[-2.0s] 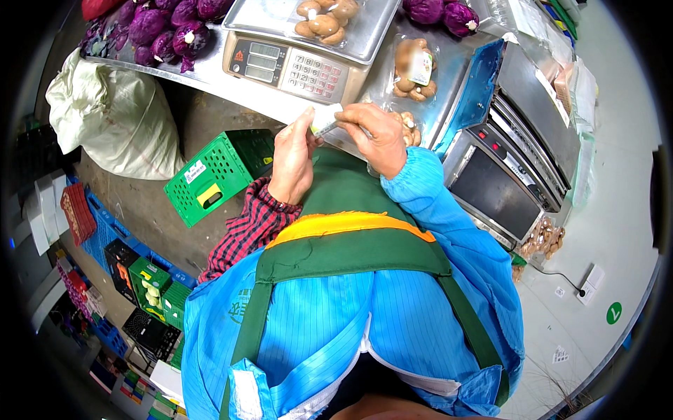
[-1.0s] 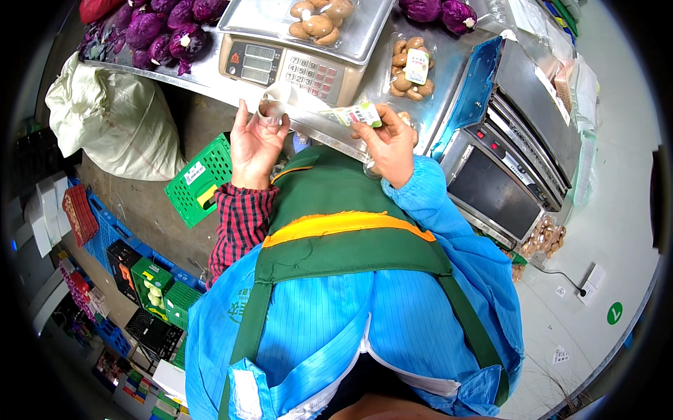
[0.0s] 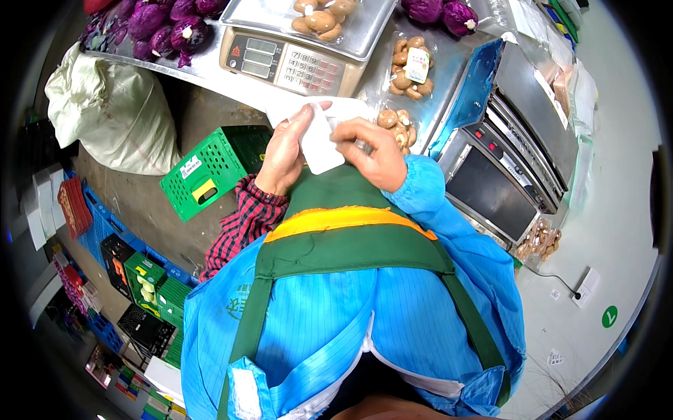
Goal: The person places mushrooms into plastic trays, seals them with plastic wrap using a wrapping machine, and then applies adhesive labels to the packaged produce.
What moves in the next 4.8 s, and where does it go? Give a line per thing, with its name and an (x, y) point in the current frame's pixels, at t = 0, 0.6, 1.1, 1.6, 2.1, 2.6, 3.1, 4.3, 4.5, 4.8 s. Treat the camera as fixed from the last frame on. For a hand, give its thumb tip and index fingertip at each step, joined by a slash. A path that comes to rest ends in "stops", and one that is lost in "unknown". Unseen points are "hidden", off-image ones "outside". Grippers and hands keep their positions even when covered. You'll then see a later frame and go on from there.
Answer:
white label backing strip: (319, 136) (330, 132) (294, 124) (274, 116) (317, 119) (333, 120) (325, 117) (318, 115) stops
printed adhesive label: hidden hidden (334, 163) (327, 162) (360, 123) (376, 149) (405, 139) (400, 138) (400, 138) (400, 132)
left hand: (307, 109)/(328, 107) (311, 105)/(330, 107) (243, 96)/(255, 78) (220, 102)/(226, 92) (324, 121)/(337, 116) (371, 141)/(373, 123) (349, 116)/(353, 109) (338, 111)/(344, 105) (340, 114)/(346, 107) (330, 106)/(341, 106)
right hand: (338, 155)/(337, 139) (343, 150)/(331, 134) (350, 165)/(345, 163) (351, 167)/(351, 161) (374, 147)/(373, 144) (384, 135)/(379, 129) (407, 131)/(409, 125) (402, 145)/(408, 128) (401, 144)/(406, 128) (405, 152)/(413, 133)

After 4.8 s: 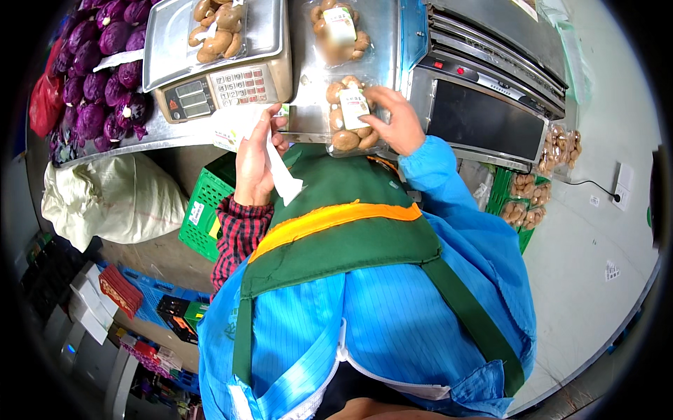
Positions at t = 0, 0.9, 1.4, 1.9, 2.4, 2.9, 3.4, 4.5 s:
white label backing strip: (259, 130) (205, 198) (186, 168) (200, 153) (208, 150) (207, 154) (192, 138) (191, 98)
printed adhesive label: hidden hidden hidden (239, 167) (237, 167) (222, 167) (222, 111) (225, 19)
left hand: (264, 114)/(278, 106) (198, 184)/(204, 210) (186, 182)/(184, 158) (189, 159)/(215, 132) (212, 140)/(230, 127) (192, 150)/(200, 134) (213, 128)/(213, 118) (199, 80)/(208, 71)
right hand: (365, 119)/(365, 95) (205, 169)/(195, 162) (220, 149)/(220, 134) (232, 164)/(220, 142) (242, 163)/(229, 150) (236, 157)/(229, 154) (216, 123)/(201, 101) (227, 8)/(239, 5)

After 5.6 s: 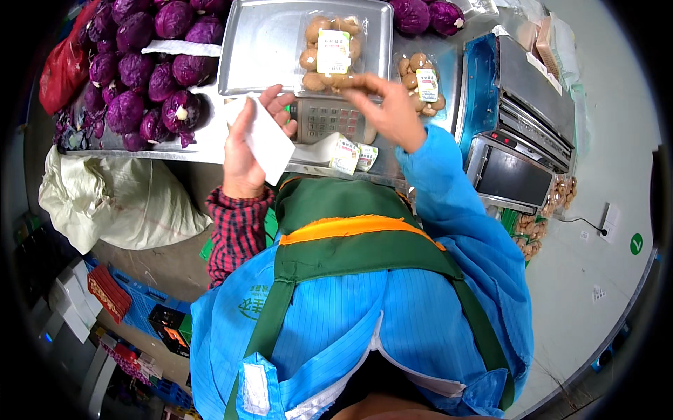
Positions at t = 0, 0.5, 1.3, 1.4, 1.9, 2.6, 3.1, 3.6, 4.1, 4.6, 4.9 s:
white label backing strip: (265, 139) (272, 151) (342, 261) (351, 274) (509, 328) (504, 305) (514, 287) (516, 274) (505, 298) (506, 302) (501, 297)
printed adhesive label: hidden hidden hidden hidden hidden (494, 320) (510, 297) (519, 310) (497, 291) (498, 294) (501, 296)
left hand: (245, 102)/(279, 89) (218, 186)/(218, 180) (332, 257)/(335, 255) (344, 266)/(357, 246) (452, 311)/(453, 305) (517, 296)/(513, 299) (517, 287)/(510, 291) (529, 266)/(525, 268) (512, 293)/(504, 297) (512, 301)/(501, 301) (504, 297)/(495, 300)
right hand: (349, 98)/(346, 88) (354, 152)/(353, 130) (353, 276)/(343, 236) (369, 283)/(362, 267) (505, 347)/(523, 329) (491, 315)/(504, 313) (503, 296)/(509, 296) (512, 312)/(512, 311) (498, 290)/(498, 289) (495, 292)/(500, 290) (495, 294)/(503, 291)

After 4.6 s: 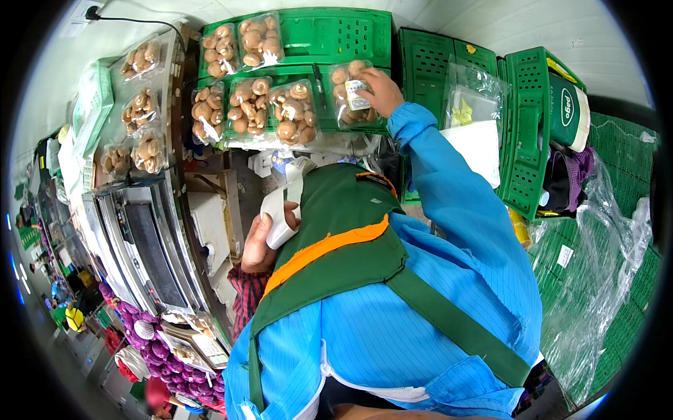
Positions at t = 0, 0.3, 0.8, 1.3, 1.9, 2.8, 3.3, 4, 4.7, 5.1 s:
white label backing strip: (282, 210) (282, 214) (257, 176) (259, 183) (245, 193) (265, 216) (254, 208) (221, 193) (213, 200) (185, 180)
printed adhesive label: hidden hidden (275, 192) (267, 193) (270, 171) (292, 113) stops
printed adhesive label: hidden hidden hidden hidden hidden hidden hidden (227, 183) (247, 106) (244, 108)
left hand: (267, 214)/(291, 208) (275, 214)/(294, 217) (242, 172)/(261, 163) (251, 176)/(263, 171) (222, 199)/(231, 188) (256, 223)/(279, 219) (238, 198)/(256, 191) (201, 196)/(212, 187) (208, 218)/(225, 211) (177, 175)/(189, 170)
right hand: (360, 95)/(357, 80) (355, 107)/(349, 85) (283, 193)/(270, 166) (284, 196)/(276, 189) (282, 157)/(280, 152) (303, 119)/(291, 101) (275, 152)/(258, 137) (239, 182)/(234, 177) (251, 112)/(251, 92) (199, 184)/(189, 172)

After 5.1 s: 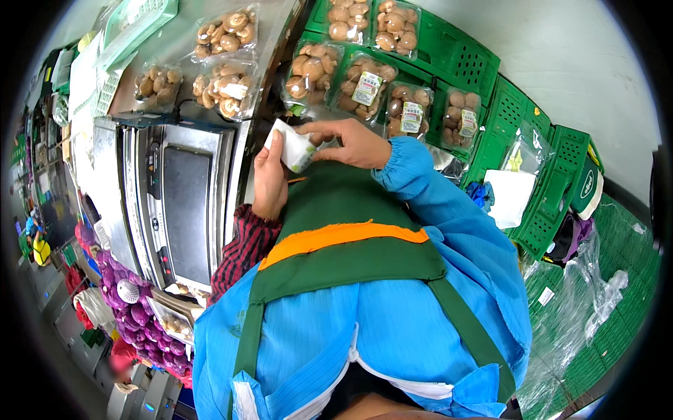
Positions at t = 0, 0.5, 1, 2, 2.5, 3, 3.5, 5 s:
white label backing strip: (291, 145) (275, 143) (254, 142) (268, 158) (267, 136) (263, 180) (308, 155) (268, 178)
printed adhesive label: (301, 156) (287, 159) (282, 130) (310, 73) stops
printed adhesive label: hidden hidden hidden hidden (275, 146) (400, 24) stops
left hand: (277, 134)/(294, 133) (264, 133)/(277, 135) (227, 139)/(242, 137) (253, 139)/(275, 141) (250, 124)/(271, 123) (250, 165)/(271, 168) (304, 189)/(322, 189) (241, 225)/(246, 219)
right hand: (317, 157)/(303, 137) (298, 158)/(288, 146) (298, 124)/(295, 117) (297, 94)/(296, 73) (288, 147)/(283, 143) (405, 19)/(411, 16) (395, 32)/(396, 14) (361, 20)/(359, 18)

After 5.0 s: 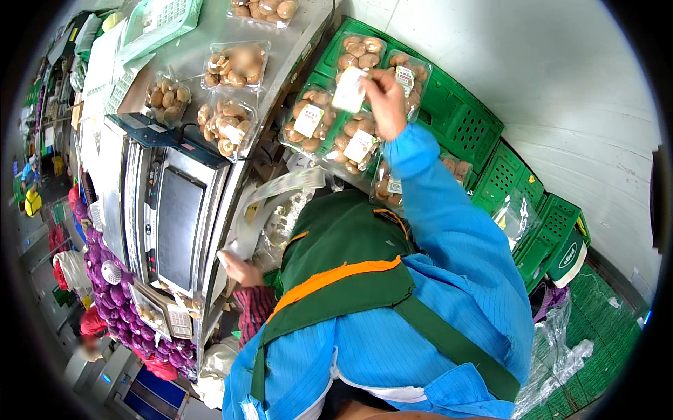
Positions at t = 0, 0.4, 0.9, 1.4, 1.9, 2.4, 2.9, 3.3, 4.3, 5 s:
white label backing strip: (256, 210) (267, 238) (280, 216) (270, 218) (267, 233) (232, 221) (214, 236) (214, 233) (225, 216) (216, 224)
printed adhesive label: (350, 89) (356, 61) (354, 63) (353, 65) (353, 65) (353, 65) (353, 65) (353, 65) (353, 65) hidden
printed adhesive label: hidden hidden hidden (280, 240) (274, 242) (237, 228) (215, 121) (212, 127) (206, 127) (206, 127)
printed adhesive label: hidden hidden hidden hidden hidden hidden hidden hidden (217, 212) (229, 60)
left hand: (225, 248)/(231, 242) (246, 236)/(260, 237) (262, 249)/(291, 244) (251, 227)/(268, 219) (251, 220)/(271, 214) (221, 211)/(239, 201) (196, 223)/(210, 228) (216, 237)/(238, 232) (200, 216)/(216, 204) (204, 218)/(234, 221)
right hand: (364, 79)/(364, 76) (362, 57)/(365, 52) (355, 73)/(358, 51) (293, 250)/(272, 240) (282, 242)/(278, 239) (245, 228)/(239, 225) (209, 115)/(209, 106) (220, 125)/(206, 112) (225, 202)/(219, 201) (220, 45)/(213, 41)

